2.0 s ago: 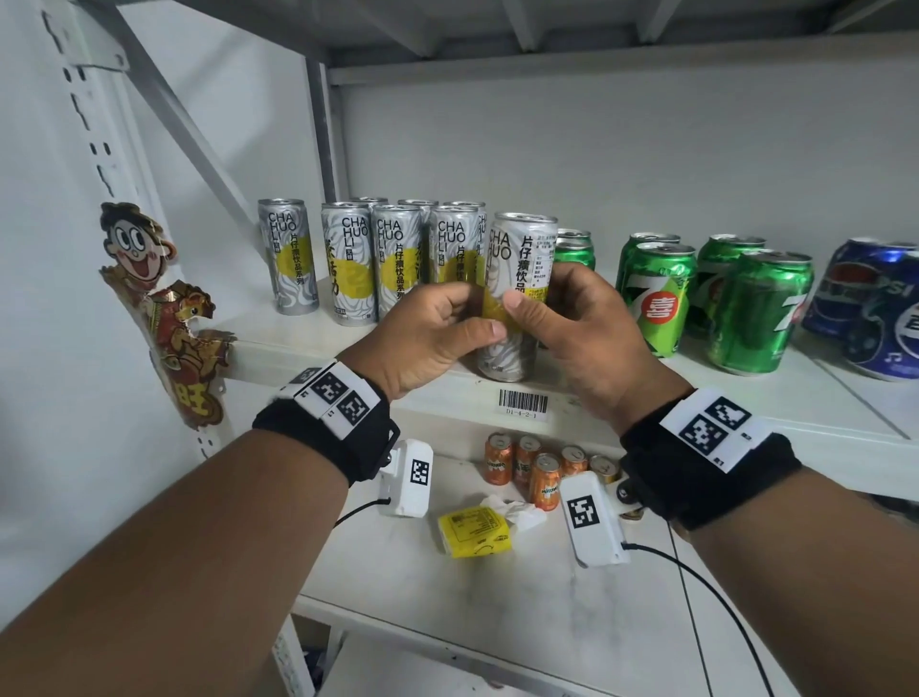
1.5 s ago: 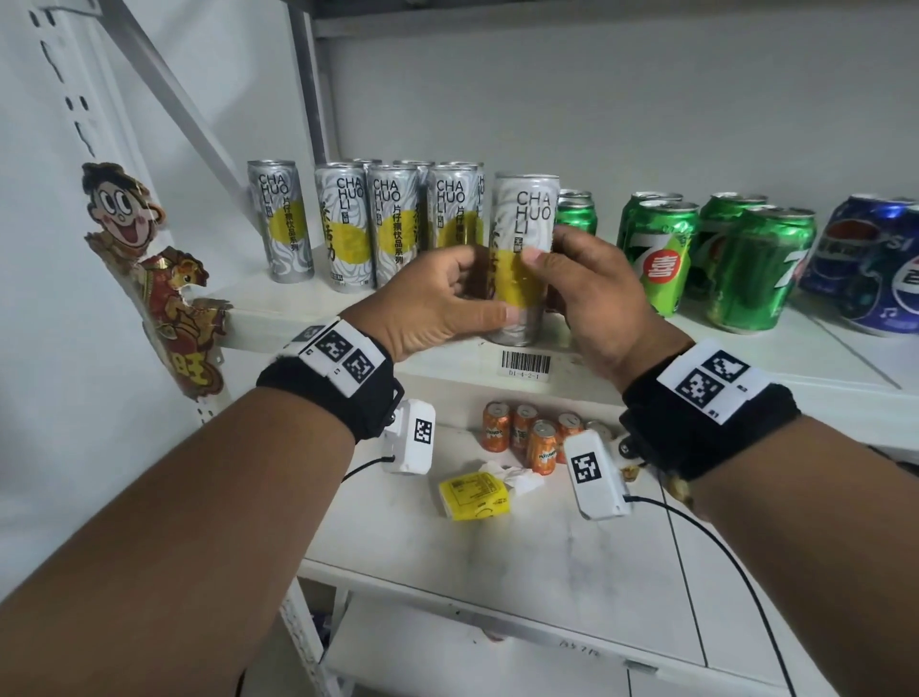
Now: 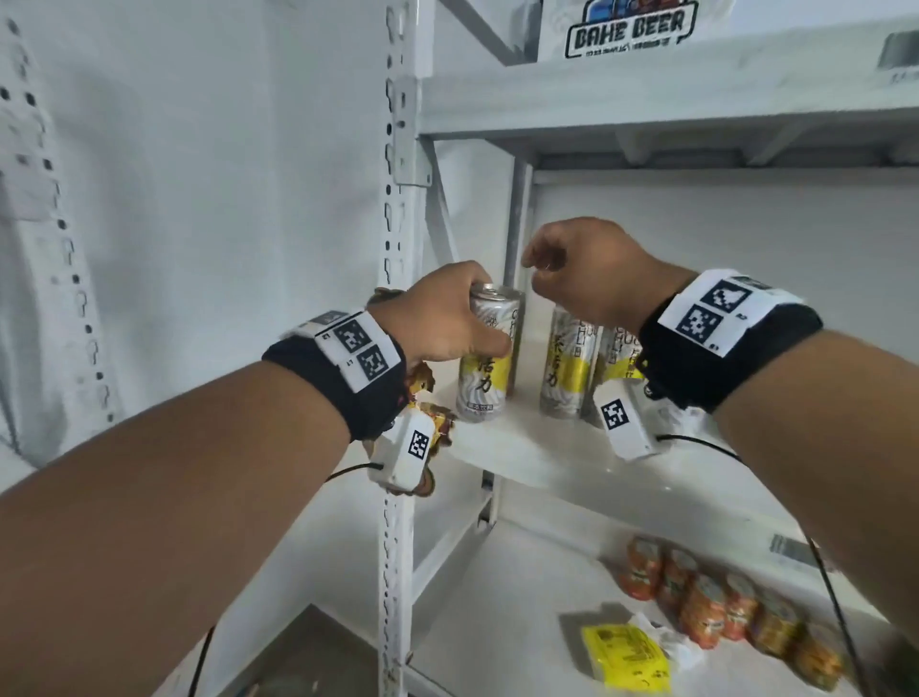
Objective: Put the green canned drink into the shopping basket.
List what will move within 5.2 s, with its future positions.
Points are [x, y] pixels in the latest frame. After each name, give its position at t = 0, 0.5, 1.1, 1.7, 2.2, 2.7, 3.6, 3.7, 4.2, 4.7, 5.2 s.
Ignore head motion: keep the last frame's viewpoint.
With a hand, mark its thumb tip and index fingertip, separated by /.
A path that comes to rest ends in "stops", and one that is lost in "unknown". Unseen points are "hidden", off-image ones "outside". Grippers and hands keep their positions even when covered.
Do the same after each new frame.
slim silver and yellow tea can: [488, 354] [483, 356] [509, 354] [503, 352] [507, 346] stops
slim silver and yellow tea can: [569, 362] [569, 362] [569, 362] [566, 362] [695, 383] outside outside outside outside outside outside
left hand: [507, 350]/[495, 304] [497, 334]/[488, 312] [518, 331]/[518, 297] [528, 306]/[529, 276] [695, 429]/[692, 380] outside outside outside outside outside outside
right hand: [536, 272]/[525, 262] [499, 317]/[491, 291] [530, 304]/[529, 290] [556, 335]/[554, 298] [680, 339]/[689, 312] outside outside outside outside outside outside

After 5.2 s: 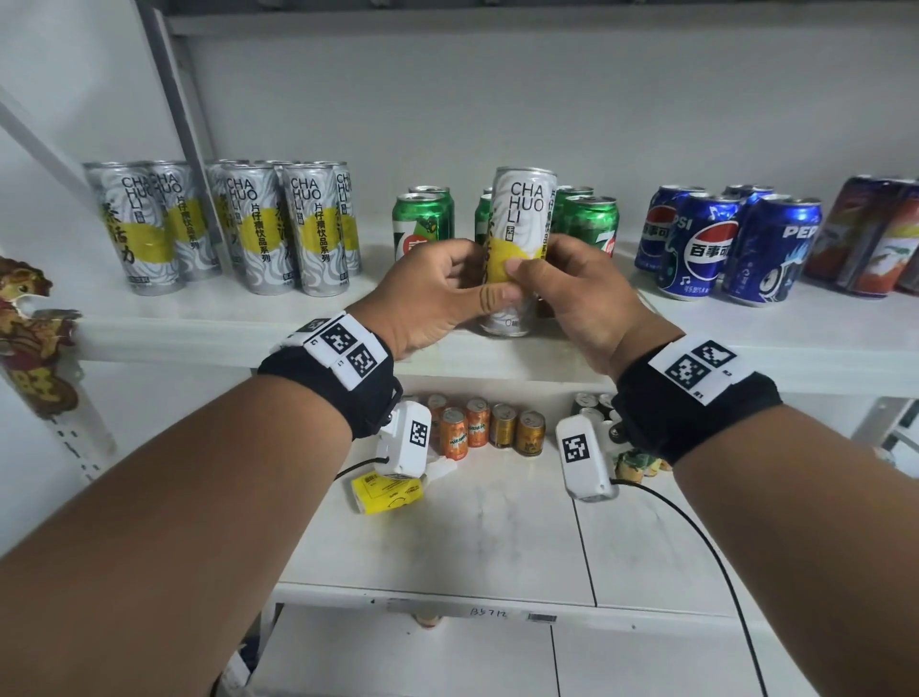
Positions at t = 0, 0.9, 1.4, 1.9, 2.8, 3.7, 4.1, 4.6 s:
left hand: [523, 299]/[507, 265] [516, 322]/[505, 265] [523, 315]/[506, 255] [510, 320]/[502, 260] [513, 297]/[510, 276] [534, 319]/[514, 264] [522, 315]/[509, 251] [516, 298]/[505, 269]
right hand: [511, 263]/[509, 254] [523, 260]/[516, 244] [512, 276]/[531, 236] [511, 283]/[515, 246] [524, 240]/[515, 258] [504, 264]/[525, 249] [511, 275]/[511, 247] [508, 259]/[509, 258]

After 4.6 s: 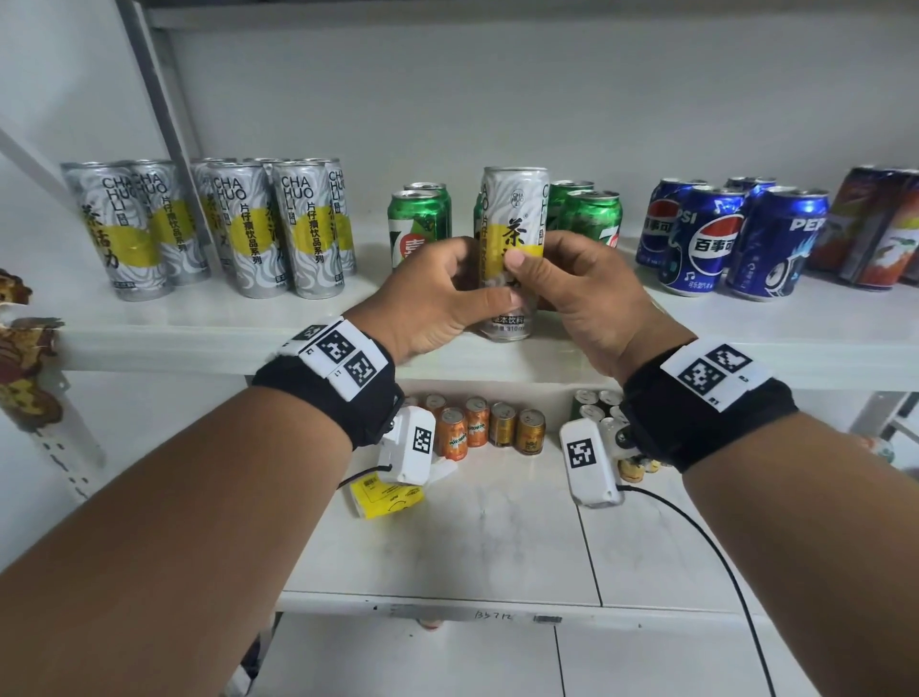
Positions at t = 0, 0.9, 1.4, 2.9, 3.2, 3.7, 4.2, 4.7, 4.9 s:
slim silver and yellow tea can: [511, 253] [461, 245] [205, 225] [100, 230] [90, 230] [179, 231] [223, 236] [197, 233] [197, 233]
slim silver and yellow tea can: [207, 220] [207, 220] hidden [190, 220] [143, 218] [209, 236] [228, 240] [238, 240] [282, 242]
left hand: [520, 298]/[507, 267] [460, 291]/[456, 267] [197, 229]/[178, 160] [61, 182]/[74, 169] [54, 188]/[63, 168] [167, 196]/[160, 170] [219, 201]/[214, 163] [198, 216]/[197, 179] [278, 257]/[287, 225]
right hand: [512, 257]/[511, 256] [432, 187]/[451, 194] [86, 131]/[165, 142] [161, 208]/[154, 174] [105, 180]/[106, 155] [169, 172]/[167, 162] [192, 184]/[188, 163] [203, 190]/[209, 160] [251, 182]/[252, 153]

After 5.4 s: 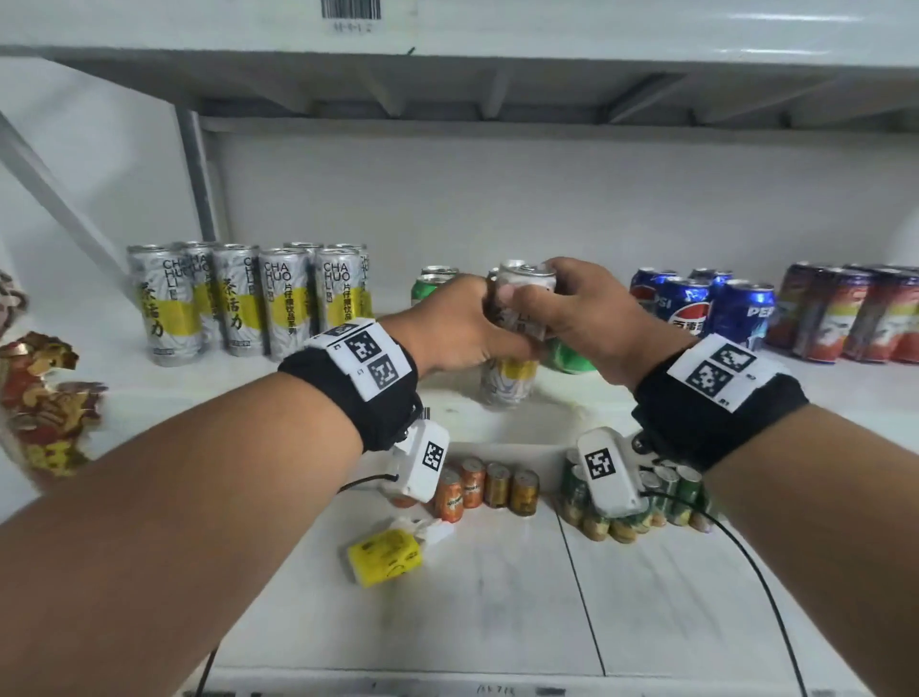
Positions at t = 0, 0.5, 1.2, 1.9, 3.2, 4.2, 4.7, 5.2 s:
slim silver and yellow tea can: [517, 335] [558, 334] [552, 331] [551, 331] [572, 331] [558, 326] [555, 330] [543, 332]
left hand: [534, 351]/[529, 322] [560, 379]/[551, 347] [555, 371]/[543, 344] [558, 401]/[547, 340] [561, 394]/[536, 335] [574, 385]/[551, 337] [565, 376]/[549, 337] [562, 380]/[545, 337]
right hand: [504, 292]/[517, 293] [563, 308]/[555, 319] [560, 332]/[546, 335] [552, 350]/[552, 332] [550, 357]/[546, 325] [563, 331]/[549, 317] [571, 331]/[559, 337] [570, 336]/[551, 338]

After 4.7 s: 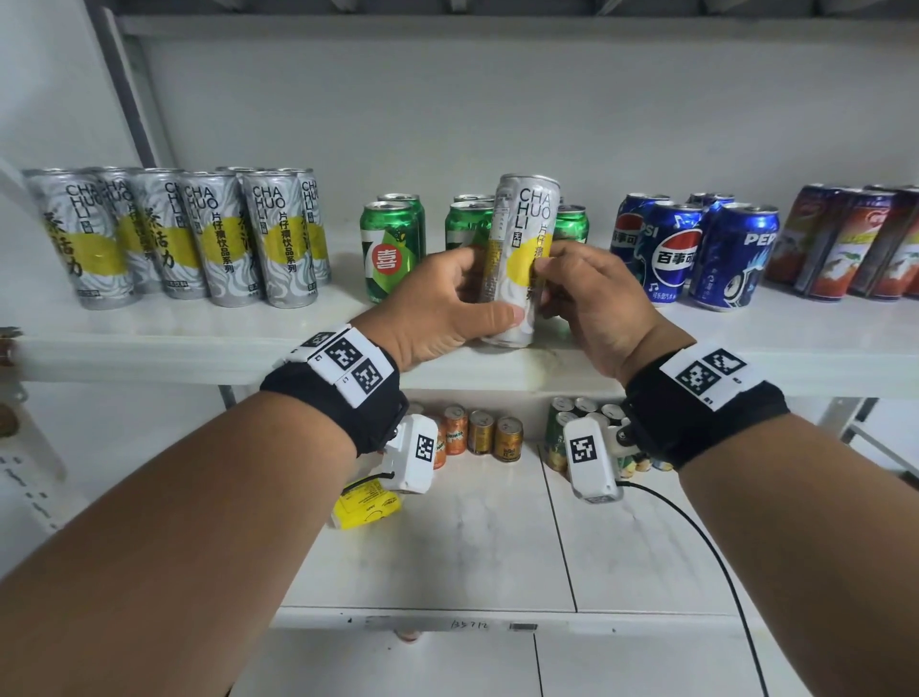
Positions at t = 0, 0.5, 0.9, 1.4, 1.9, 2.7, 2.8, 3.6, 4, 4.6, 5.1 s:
slim silver and yellow tea can: [518, 260] [507, 264] [514, 264] [502, 265] [284, 216] [108, 238] [118, 240] [138, 238] [151, 238] stops
slim silver and yellow tea can: [223, 239] [223, 239] [223, 239] [223, 239] [223, 239] [223, 239] [223, 239] [201, 235] [180, 212] [435, 255] [459, 266]
left hand: [526, 313]/[515, 271] [526, 319]/[512, 271] [540, 313]/[519, 264] [521, 322]/[502, 281] [309, 254]/[295, 191] [134, 208]/[123, 179] [147, 207]/[137, 179] [160, 200]/[146, 192] [147, 211]/[147, 164] [444, 282]/[439, 256] [461, 316]/[454, 284]
right hand: [537, 262]/[525, 269] [536, 267]/[518, 272] [522, 269]/[520, 272] [501, 263]/[513, 252] [256, 187]/[290, 165] [125, 153]/[163, 157] [149, 168]/[178, 169] [158, 196]/[161, 168] [144, 139]/[159, 123] [416, 205]/[443, 193] [442, 250]/[448, 258]

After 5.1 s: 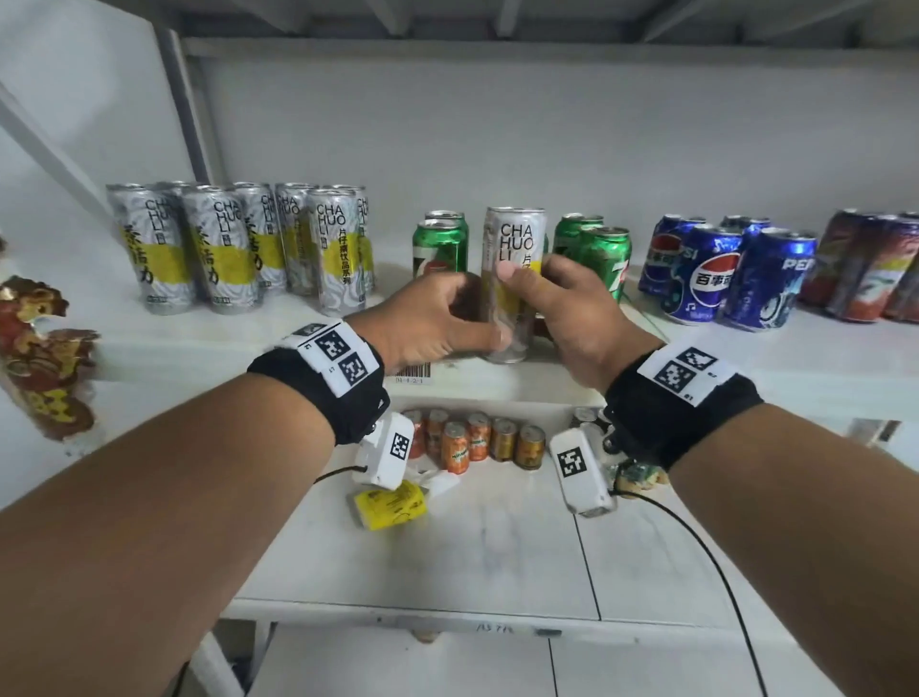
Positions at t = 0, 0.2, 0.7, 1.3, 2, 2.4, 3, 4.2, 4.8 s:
slim silver and yellow tea can: [511, 285] [503, 282] [494, 277] [501, 277] stops
left hand: [516, 333]/[505, 301] [505, 326]/[499, 300] [490, 312]/[490, 290] [495, 333]/[495, 296] [499, 332]/[499, 300] [504, 349]/[504, 302] [507, 333]/[503, 302] [501, 344]/[494, 284] [504, 342]/[499, 292]
right hand: [499, 270]/[501, 277] [500, 265]/[498, 276] [493, 294]/[490, 287] [498, 284]/[504, 275] [502, 288]/[498, 282] [503, 284]/[509, 277] [503, 283]/[502, 278] [490, 330]/[493, 273] [496, 301]/[500, 266]

